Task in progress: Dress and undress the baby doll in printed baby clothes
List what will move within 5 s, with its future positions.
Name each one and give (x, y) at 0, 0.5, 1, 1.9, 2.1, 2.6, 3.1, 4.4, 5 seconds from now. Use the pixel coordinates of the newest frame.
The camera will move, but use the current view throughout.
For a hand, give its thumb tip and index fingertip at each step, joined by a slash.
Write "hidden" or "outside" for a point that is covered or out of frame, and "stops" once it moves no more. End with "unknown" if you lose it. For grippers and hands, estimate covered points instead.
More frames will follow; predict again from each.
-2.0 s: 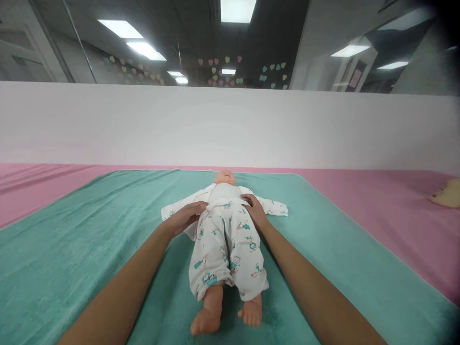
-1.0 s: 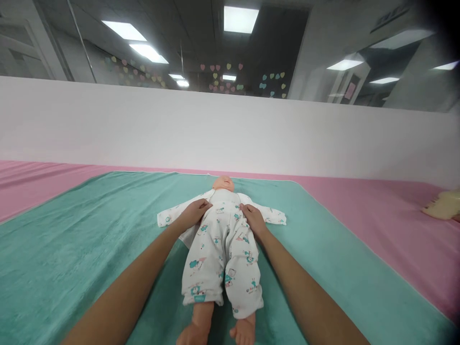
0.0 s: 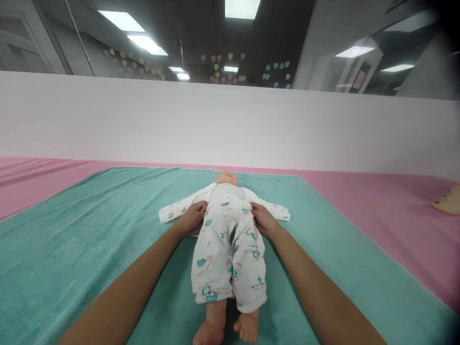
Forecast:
left hand: (212, 215)/(201, 214) (209, 212)/(210, 208) (209, 202)/(207, 204) (212, 193)/(210, 195) (206, 206)/(206, 206) (211, 212)/(210, 209) (214, 209)/(211, 207) (214, 214)/(218, 213) (207, 207)/(205, 208)
right hand: (247, 214)/(247, 210) (250, 208)/(249, 211) (248, 200)/(250, 206) (238, 191)/(242, 196) (243, 198)/(246, 205) (248, 214)/(245, 208) (242, 209)/(237, 203) (248, 217)/(243, 214) (256, 204)/(254, 199)

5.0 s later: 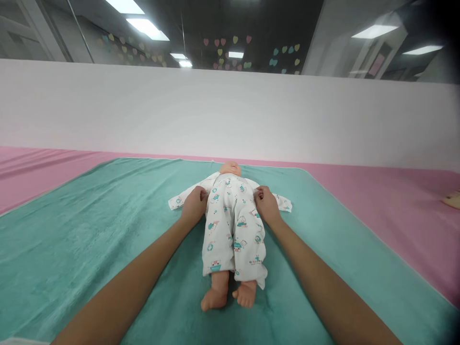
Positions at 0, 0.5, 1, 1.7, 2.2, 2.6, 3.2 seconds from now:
white printed baby pants: (234, 228) (236, 231) (238, 244) (236, 251) (238, 255) (239, 246) (242, 251)
left hand: (208, 197)/(207, 198) (208, 278)/(215, 279) (215, 292)/(219, 286) (206, 329)/outside (198, 321)/(207, 317) (233, 338)/(243, 328) (255, 323)/(260, 320)
right hand: (257, 194)/(256, 190) (233, 281)/(229, 280) (241, 285)/(239, 276) (221, 332)/(219, 325) (254, 341)/(247, 339) (273, 306)/(267, 299) outside

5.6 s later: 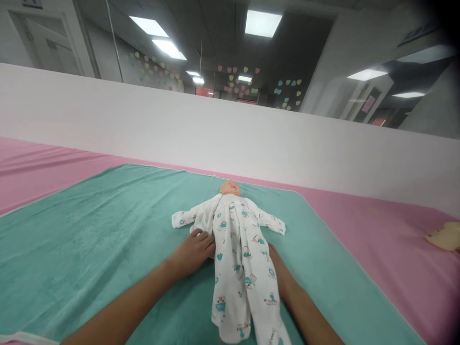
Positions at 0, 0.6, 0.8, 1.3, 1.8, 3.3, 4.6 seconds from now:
white printed baby pants: (243, 266) (240, 266) (239, 260) (238, 258) (237, 267) (243, 271) (244, 290)
white printed baby shirt: (229, 208) (229, 208) (229, 208) (229, 208) (231, 207) (235, 213) (235, 220)
left hand: (209, 249)/(211, 252) (224, 206)/(225, 206) (221, 202)/(223, 206) (213, 211)/(216, 211) (199, 224)/(193, 221) (231, 200)/(225, 195) (225, 343)/(238, 310)
right hand: (250, 261)/(247, 247) (239, 205)/(237, 202) (235, 199)/(237, 204) (252, 207)/(251, 210) (257, 226)/(257, 229) (253, 202)/(248, 206) (269, 312)/(270, 311)

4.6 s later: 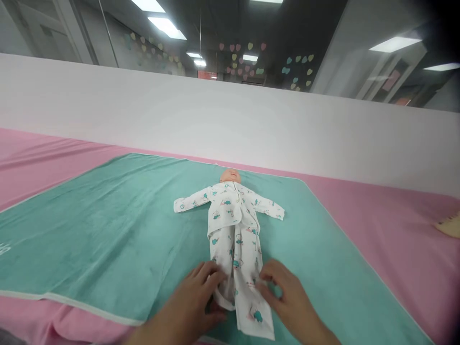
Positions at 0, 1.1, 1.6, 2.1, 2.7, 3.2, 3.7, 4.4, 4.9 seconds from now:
left hand: (217, 309)/(229, 284) (200, 297)/(207, 291) (175, 340)/(195, 317) (209, 327)/(225, 302) (219, 308)/(236, 289) (231, 226)/(237, 219) (228, 226)/(227, 234) (229, 182)/(231, 187) (230, 179)/(229, 183)
right hand: (258, 286)/(259, 285) (213, 314)/(215, 315) outside/(217, 325) (252, 344)/(244, 327) (247, 342)/outside (245, 224)/(244, 218) (240, 229)/(240, 237) (231, 182)/(235, 189) (236, 181)/(239, 185)

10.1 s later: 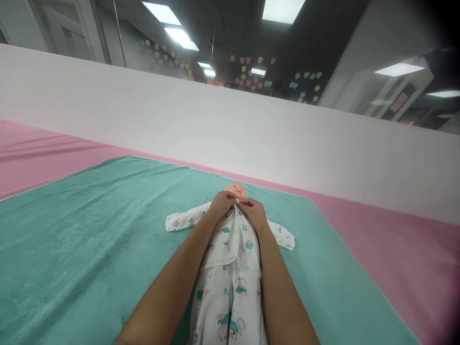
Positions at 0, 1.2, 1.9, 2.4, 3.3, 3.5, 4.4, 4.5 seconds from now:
left hand: (237, 202)/(238, 201) (234, 199)/(235, 200) (238, 220)/(239, 225) (240, 213)/(235, 220) (238, 217)/(238, 218) (242, 215)/(237, 219) (237, 215)/(240, 219) (237, 215)/(240, 218)
right hand: (239, 204)/(239, 202) (239, 202)/(240, 199) (244, 223)/(246, 228) (246, 217)/(244, 224) (244, 221)/(241, 223) stops

